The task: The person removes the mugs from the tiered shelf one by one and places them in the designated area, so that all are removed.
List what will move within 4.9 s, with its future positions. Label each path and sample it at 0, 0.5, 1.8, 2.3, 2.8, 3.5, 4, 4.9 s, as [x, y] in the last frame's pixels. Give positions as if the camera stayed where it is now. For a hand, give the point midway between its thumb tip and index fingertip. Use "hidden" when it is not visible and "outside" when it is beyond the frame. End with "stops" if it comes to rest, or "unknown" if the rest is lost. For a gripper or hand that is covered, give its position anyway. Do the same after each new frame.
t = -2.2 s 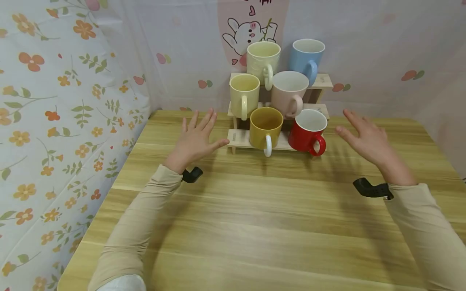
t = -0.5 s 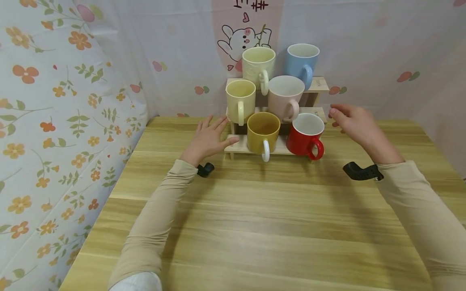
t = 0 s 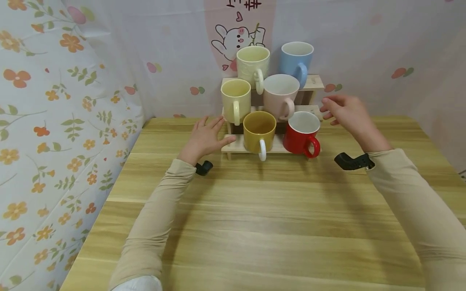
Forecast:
light blue mug: [296, 61] [296, 61] [296, 60] [297, 61] [309, 63] [347, 65] [344, 85] [325, 107]
right hand: [325, 98] [318, 92] [302, 76] [308, 74] [319, 78] [354, 80] [353, 99] [332, 122]

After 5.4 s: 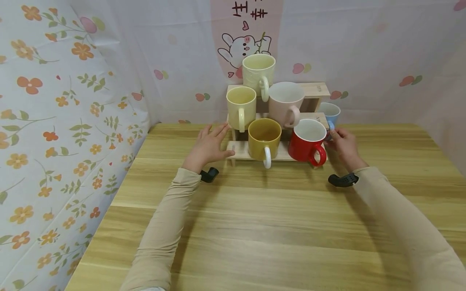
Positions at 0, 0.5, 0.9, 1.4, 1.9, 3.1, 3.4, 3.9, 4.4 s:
right hand: [333, 131] [331, 133] [330, 132] [340, 123] [339, 117] [313, 99] [303, 93] [291, 83] [276, 77]

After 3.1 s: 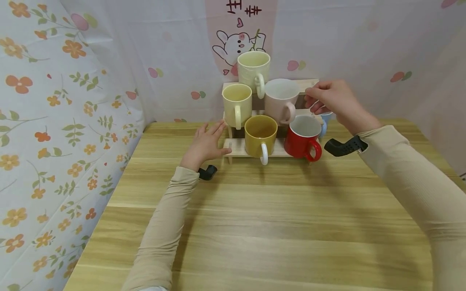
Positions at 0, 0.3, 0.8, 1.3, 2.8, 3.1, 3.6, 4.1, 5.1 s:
cream textured mug: [253, 70] [253, 70] [253, 70] [253, 70] [254, 67] [254, 62] [264, 53] [281, 50] [319, 60]
right hand: [308, 95] [298, 90] [286, 80] [271, 75] [261, 77] [261, 71] [273, 63] [293, 60] [336, 67]

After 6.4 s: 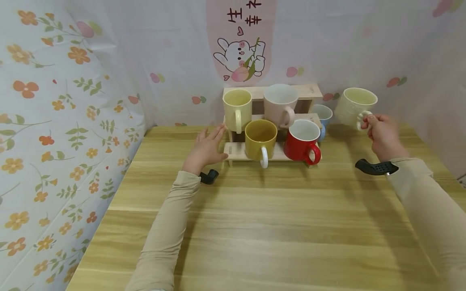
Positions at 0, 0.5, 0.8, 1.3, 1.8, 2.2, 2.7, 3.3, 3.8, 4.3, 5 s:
cream textured mug: [355, 107] [345, 119] stops
pale pink mug: [280, 104] [280, 104] [280, 104] [280, 104] [280, 104] [280, 104] [280, 104] [280, 104] [280, 104] [280, 103] [290, 96]
right hand: [370, 116] [359, 129] [355, 132] [353, 132] [366, 129] [354, 126] [339, 120] [310, 113] [292, 112] [288, 112] [300, 103]

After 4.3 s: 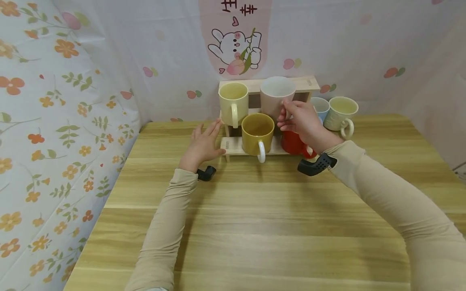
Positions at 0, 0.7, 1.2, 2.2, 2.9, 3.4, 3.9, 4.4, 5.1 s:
pale pink mug: [277, 97] [286, 90] [309, 81] [370, 98] [386, 115] [377, 118] [374, 115] [371, 111] [370, 109]
right hand: [285, 106] [298, 96] [323, 89] [382, 110] [398, 125] [387, 126] [381, 125] [382, 119] [385, 118]

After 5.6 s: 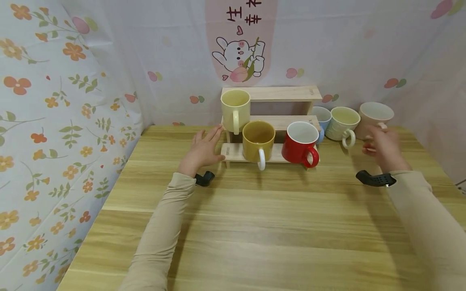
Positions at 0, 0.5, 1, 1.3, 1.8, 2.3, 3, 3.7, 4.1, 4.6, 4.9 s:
pale yellow mug: [235, 110] [235, 110] [235, 110] [235, 110] [235, 110] [235, 110] [236, 109] [237, 102] [247, 94] [274, 95] [296, 93]
right hand: [371, 128] [355, 125] [333, 125] [308, 125] [273, 123] [245, 116] [234, 119] [239, 114] [251, 108] [280, 109] [305, 108]

